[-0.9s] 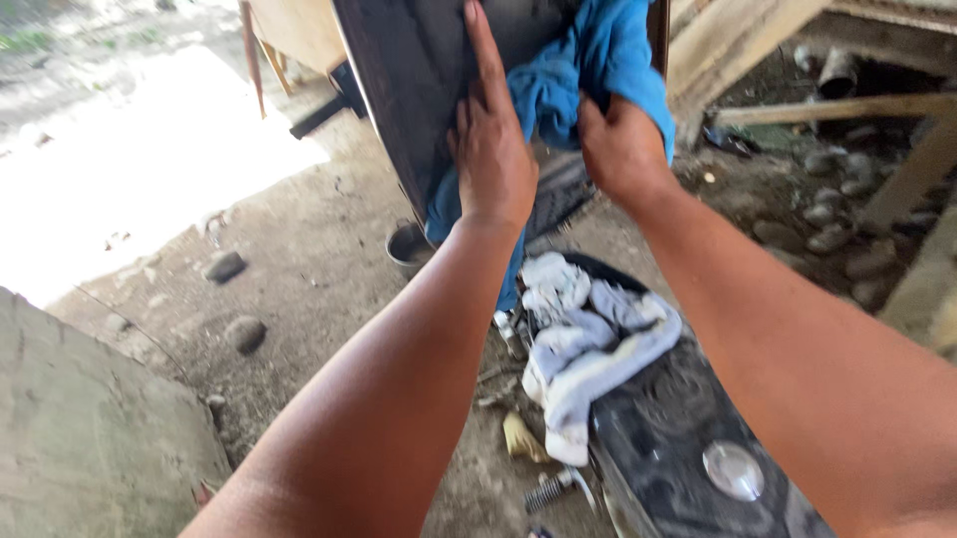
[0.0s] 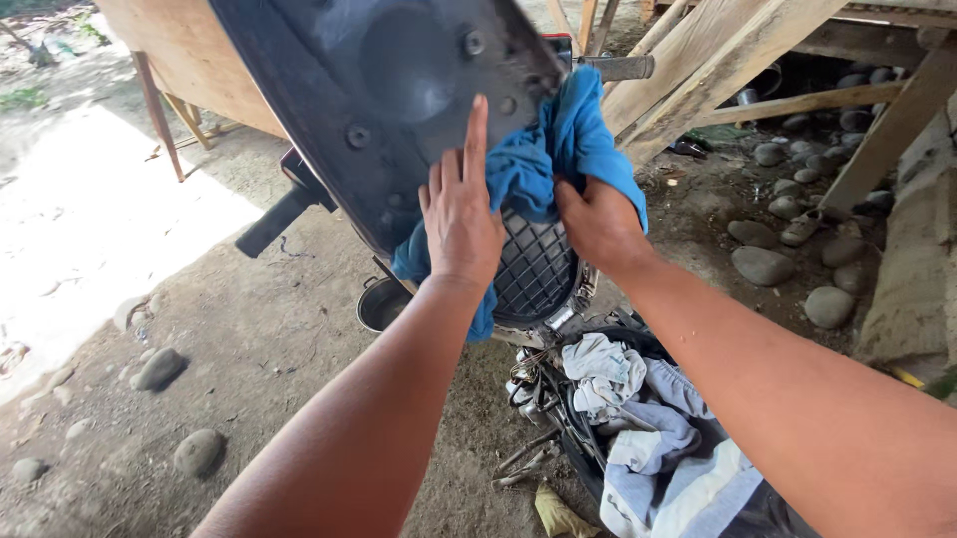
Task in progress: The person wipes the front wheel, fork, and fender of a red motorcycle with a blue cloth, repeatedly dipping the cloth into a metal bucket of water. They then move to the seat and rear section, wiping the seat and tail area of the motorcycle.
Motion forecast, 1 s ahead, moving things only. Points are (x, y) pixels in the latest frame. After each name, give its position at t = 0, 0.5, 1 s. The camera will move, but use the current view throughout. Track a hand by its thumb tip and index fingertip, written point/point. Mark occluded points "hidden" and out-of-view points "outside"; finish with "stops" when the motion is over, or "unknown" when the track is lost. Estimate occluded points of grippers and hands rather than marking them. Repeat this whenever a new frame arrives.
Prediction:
blue cloth: (550, 154) (625, 248) outside
black motorcycle seat: (419, 90) (409, 132) (409, 132)
left hand: (492, 215)/(479, 105) (588, 264)/(585, 189) outside/(915, 397)
right hand: (558, 181)/(572, 130) (649, 264)/(659, 226) outside

